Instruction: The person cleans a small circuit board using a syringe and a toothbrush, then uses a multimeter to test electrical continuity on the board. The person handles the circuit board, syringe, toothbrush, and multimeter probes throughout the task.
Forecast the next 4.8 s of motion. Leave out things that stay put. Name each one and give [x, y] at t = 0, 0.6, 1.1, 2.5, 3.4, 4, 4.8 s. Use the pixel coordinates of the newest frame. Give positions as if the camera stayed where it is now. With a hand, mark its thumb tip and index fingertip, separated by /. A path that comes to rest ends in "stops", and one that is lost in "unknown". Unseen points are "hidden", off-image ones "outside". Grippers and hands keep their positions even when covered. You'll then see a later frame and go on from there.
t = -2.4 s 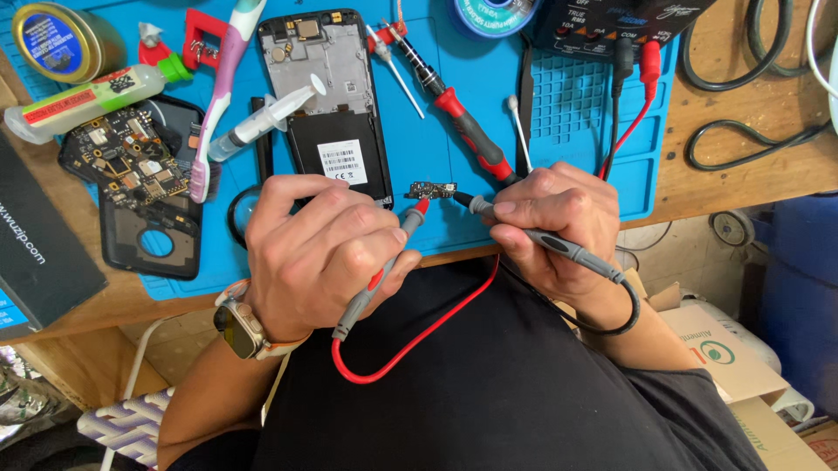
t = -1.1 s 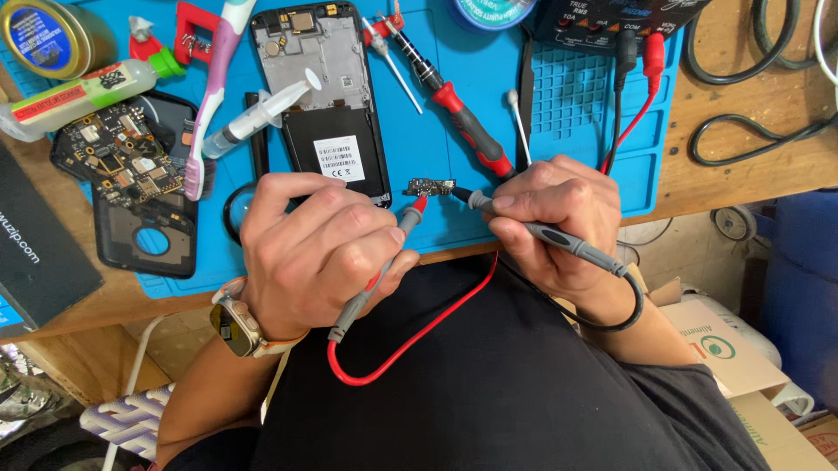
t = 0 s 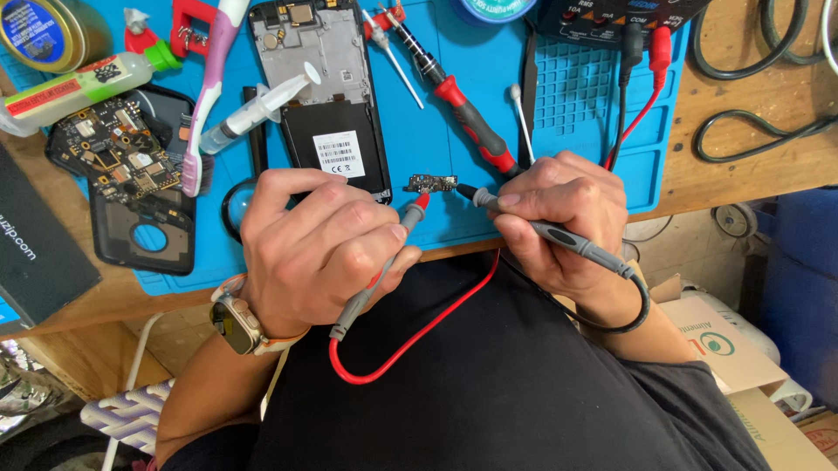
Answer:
red and grey multimeter probe: [378, 268] [378, 266] [378, 264] [378, 262] [379, 253] [369, 238] [372, 236]
black and grey multimeter probe: [543, 229] [544, 229] [543, 229] [541, 228] [546, 208] [553, 190] [548, 201]
left hand: [416, 247]/[394, 237] [413, 243]/[396, 233] [414, 243]/[395, 230] [415, 239]/[394, 230] [407, 231]/[389, 233] [392, 205]/[377, 229] [401, 214]/[383, 223]
right hand: [503, 216]/[512, 205] [506, 215]/[515, 206] [503, 213]/[512, 206] [500, 216]/[512, 203] [503, 192]/[519, 183] [517, 174]/[533, 171] [509, 184]/[525, 177]

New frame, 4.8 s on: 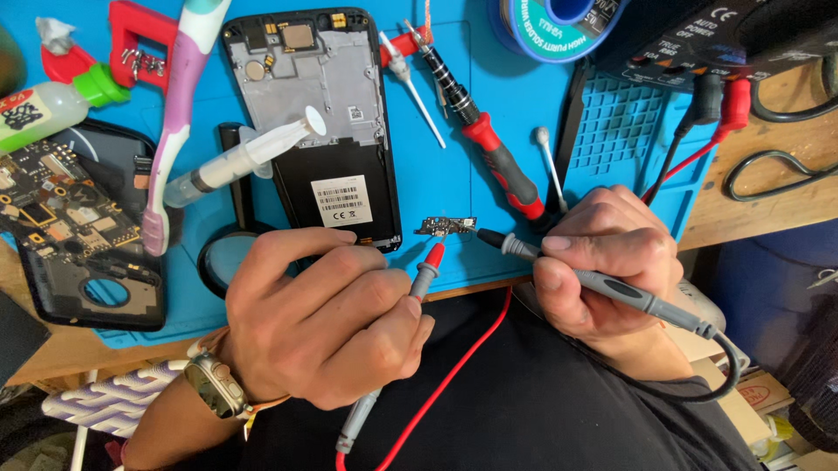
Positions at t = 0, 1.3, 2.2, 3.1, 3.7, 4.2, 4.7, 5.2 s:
red and grey multimeter probe: [394, 338] [405, 335] [404, 352] [410, 338] [405, 346] [398, 329] [398, 333] [411, 343]
black and grey multimeter probe: [589, 280] [596, 286] [602, 254] [584, 230] [615, 203] [612, 175] [595, 288] [591, 285]
left hand: [429, 310]/[406, 317] [430, 302]/[417, 312] [448, 313]/[406, 321] [476, 314]/[427, 298] [457, 330]/[427, 319] [430, 295]/[401, 335] [430, 297]/[393, 336] [439, 309]/[406, 345]
right hand: [545, 255]/[561, 244] [561, 286]/[566, 254] [538, 253]/[556, 222] [499, 223]/[536, 207] [546, 202]/[565, 194] [544, 177]/[566, 180] [531, 280]/[555, 255] [538, 279]/[556, 261]

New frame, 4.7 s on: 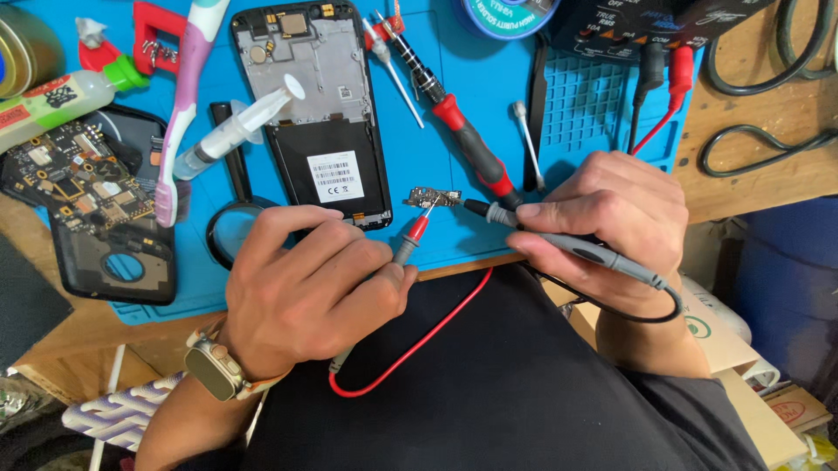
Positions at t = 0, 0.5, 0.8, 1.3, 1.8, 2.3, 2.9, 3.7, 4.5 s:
right hand: [505, 239]/[526, 215] [511, 237]/[528, 222] [511, 235]/[529, 220] [516, 234]/[529, 218] [520, 231]/[537, 219] [524, 230]/[538, 220] [521, 236]/[536, 221] stops

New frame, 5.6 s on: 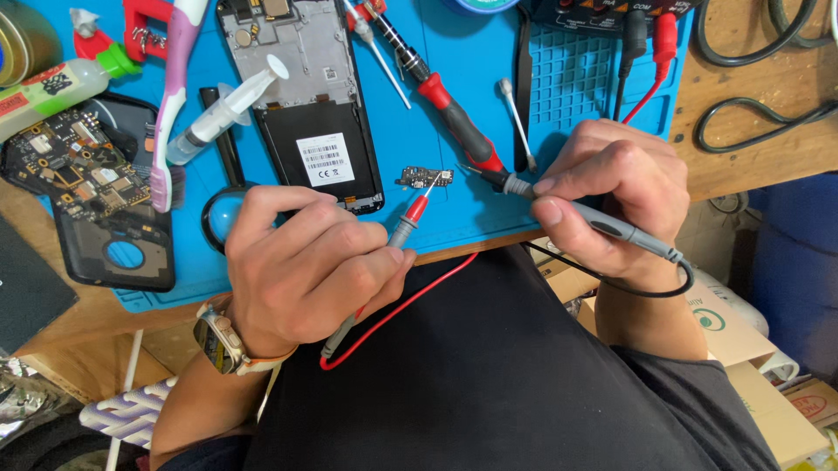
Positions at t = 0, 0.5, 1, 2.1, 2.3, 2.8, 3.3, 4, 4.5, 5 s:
red and grey multimeter probe: [377, 271] [353, 283] [373, 336] [541, 289] [509, 285] [403, 279] [378, 308] stops
black and grey multimeter probe: [579, 212] [606, 199] [610, 302] [626, 245] [593, 244] [467, 283] [421, 278] stops
small circuit board: [426, 177] [426, 177] [426, 177] hidden hidden [283, 209] [341, 222] [418, 240] [331, 273] [218, 277]
left hand: [412, 246]/[382, 260] [369, 258]/[365, 272] [402, 272]/[355, 332] [434, 152]/[436, 189] [421, 186]/[432, 187] [219, 259]/[265, 192] [249, 265]/[284, 219] [419, 355]/[402, 244] [358, 364]/[280, 288] [258, 357]/[112, 312]
right hand: [537, 196]/[553, 191] [604, 219]/[563, 172] [544, 283]/[527, 247] [528, 205]/[535, 210] [515, 198]/[500, 189] [453, 194]/[409, 161] [455, 220]/[422, 213] [415, 310]/[447, 302] [411, 263]/[423, 238] [581, 146]/[580, 143]

